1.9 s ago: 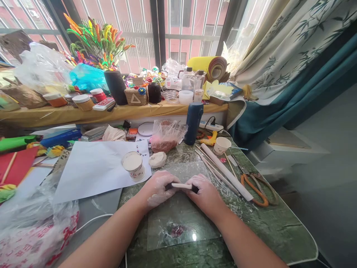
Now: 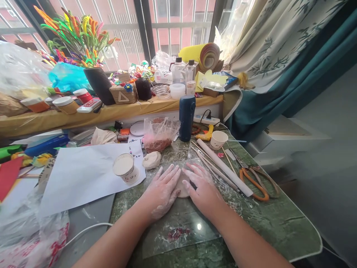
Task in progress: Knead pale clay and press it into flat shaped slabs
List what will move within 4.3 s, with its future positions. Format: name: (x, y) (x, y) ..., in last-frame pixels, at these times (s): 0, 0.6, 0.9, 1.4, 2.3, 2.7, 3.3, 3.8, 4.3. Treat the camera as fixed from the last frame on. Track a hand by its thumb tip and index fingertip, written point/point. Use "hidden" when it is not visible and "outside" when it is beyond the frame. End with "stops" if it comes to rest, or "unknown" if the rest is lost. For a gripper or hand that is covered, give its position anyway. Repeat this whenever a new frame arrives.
wooden clay modelling tool: hidden hidden hidden (218, 173) (186, 203) (187, 207) (186, 209) (186, 211) (184, 203)
left hand: (177, 189)/(182, 172) (183, 190)/(185, 170) (187, 189)/(189, 170) (179, 187)/(183, 172) (181, 194)/(183, 177) (176, 201)/(181, 177) (174, 197)/(181, 177) (173, 197)/(181, 177) (181, 199)/(187, 182)
right hand: (187, 181)/(182, 170) (200, 172)/(197, 162) (207, 169)/(204, 169) (203, 170)/(200, 168) (183, 192)/(178, 193) (183, 205)/(179, 189) (179, 221)/(180, 189) (178, 221)/(177, 192) (182, 212)/(181, 189)

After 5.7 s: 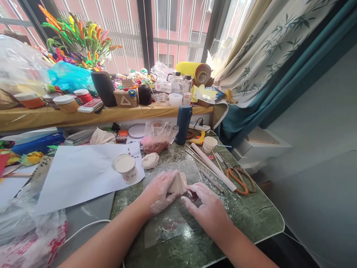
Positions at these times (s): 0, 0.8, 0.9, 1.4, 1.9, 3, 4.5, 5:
pale clay slab: (178, 184) (179, 185) (179, 184) (180, 185) (180, 184) (179, 184) (167, 174) (166, 172)
wooden clay modelling tool: (190, 193) (190, 177) (189, 179) (192, 184) (197, 204) (201, 195) (205, 193) (206, 190)
left hand: (178, 195)/(178, 173) (176, 196)/(179, 177) (177, 195)/(179, 178) (177, 195)/(179, 179) (177, 194)/(179, 178) (181, 193)/(183, 174) (169, 167)/(168, 163) (162, 167)/(169, 161)
right hand: (188, 196)/(184, 191) (187, 177)/(181, 171) (187, 180)/(179, 176) (189, 184)/(183, 184) (197, 208)/(190, 210) (198, 196)/(191, 189) (204, 192)/(197, 189) (205, 188)/(198, 186)

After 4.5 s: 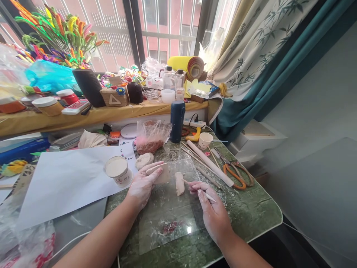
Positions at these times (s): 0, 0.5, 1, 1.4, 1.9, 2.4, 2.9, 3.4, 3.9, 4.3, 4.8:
pale clay slab: (162, 175) (161, 173) (161, 173) (161, 174) (161, 174) (161, 174) (162, 175) (159, 178) (158, 180) stops
wooden clay modelling tool: (201, 192) (203, 189) (196, 197) (195, 196) (190, 191) (184, 197) (187, 200) (188, 204) (172, 194) (170, 207) (162, 203)
left hand: (163, 168)/(162, 163) (156, 168)/(163, 161) (156, 167)/(164, 163) (156, 167)/(165, 163) (157, 168)/(165, 164) (158, 168)/(165, 163) (158, 169)/(166, 164) (152, 167)/(164, 162) stops
right hand: (200, 191)/(193, 189) (201, 188)/(194, 186) (194, 198)/(187, 195) (193, 198)/(185, 197) (193, 199)/(186, 199) (188, 212)/(179, 211) (189, 215)/(186, 223) (193, 221)/(183, 215) (176, 200)/(171, 191) (166, 208)/(167, 212) (161, 209)/(162, 214)

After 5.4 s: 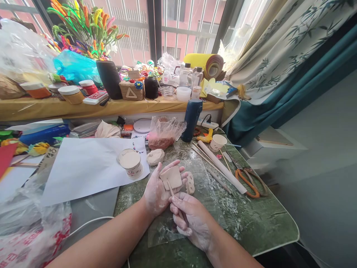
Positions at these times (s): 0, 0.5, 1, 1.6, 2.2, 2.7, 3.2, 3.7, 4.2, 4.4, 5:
pale clay slab: (171, 179) (171, 176) (172, 177) (172, 179) (164, 182) (172, 170) (197, 202) (201, 200) (199, 200) hidden hidden
wooden clay modelling tool: (174, 198) (183, 194) (180, 192) (179, 192) (199, 183) (195, 174) (196, 177) (197, 180) stops
left hand: (163, 162)/(178, 162) (163, 161)/(177, 160) (167, 163)/(179, 162) (166, 162)/(182, 166) (161, 159)/(165, 178) (179, 170)/(178, 161) (195, 210)/(199, 178) (200, 208)/(204, 195) (195, 208)/(199, 191) (183, 191)/(188, 186) (180, 183)/(181, 193)
right hand: (173, 197)/(175, 202) (178, 198)/(176, 197) (183, 202)/(175, 188) (181, 200)/(176, 189) (201, 181)/(199, 184) (201, 181)/(198, 174) (197, 173)/(189, 177) (201, 176)/(188, 177) (197, 179)/(194, 191) (205, 175)/(208, 199) (195, 182)/(167, 188)

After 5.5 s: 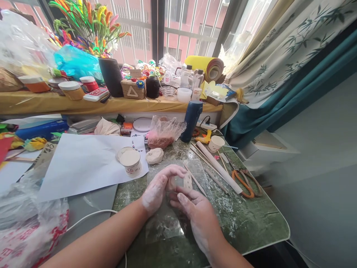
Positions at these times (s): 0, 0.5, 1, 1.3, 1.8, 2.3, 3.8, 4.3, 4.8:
pale clay slab: hidden (190, 167) (186, 179) (188, 181) (187, 176) (184, 173) (214, 177) (210, 177) (206, 173)
left hand: (166, 177)/(182, 180) (168, 172)/(184, 163) (190, 190)/(186, 173) (190, 195)/(192, 167) (190, 183)/(191, 170) (186, 180)/(187, 171) (183, 183)/(184, 171) (184, 174)/(184, 176) (182, 173)/(182, 175)
right hand: (177, 194)/(175, 187) (192, 178)/(191, 165) (193, 190)/(190, 172) (199, 190)/(194, 171) (196, 191)/(193, 168) (196, 191)/(192, 169) (213, 163)/(215, 173) (210, 163)/(211, 172) (211, 163)/(205, 165)

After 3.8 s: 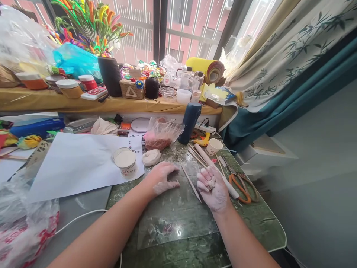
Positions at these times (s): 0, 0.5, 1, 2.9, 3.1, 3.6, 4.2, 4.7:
pale clay slab: (210, 182) (207, 182) (203, 177) (170, 184) (171, 185) (190, 178) (172, 184) (163, 178)
left hand: (179, 186)/(181, 174) (180, 177)/(180, 180) (178, 176)/(178, 178) (168, 156)/(179, 170) (171, 157)/(174, 171) (166, 155)/(173, 162) (160, 152)/(165, 159) (152, 151)/(164, 159)
right hand: (210, 167)/(212, 178) (207, 167)/(207, 176) (208, 167)/(202, 169) (175, 185)/(176, 169) (182, 180)/(181, 172) (190, 171)/(192, 174) (170, 175)/(176, 179) (163, 161)/(174, 174)

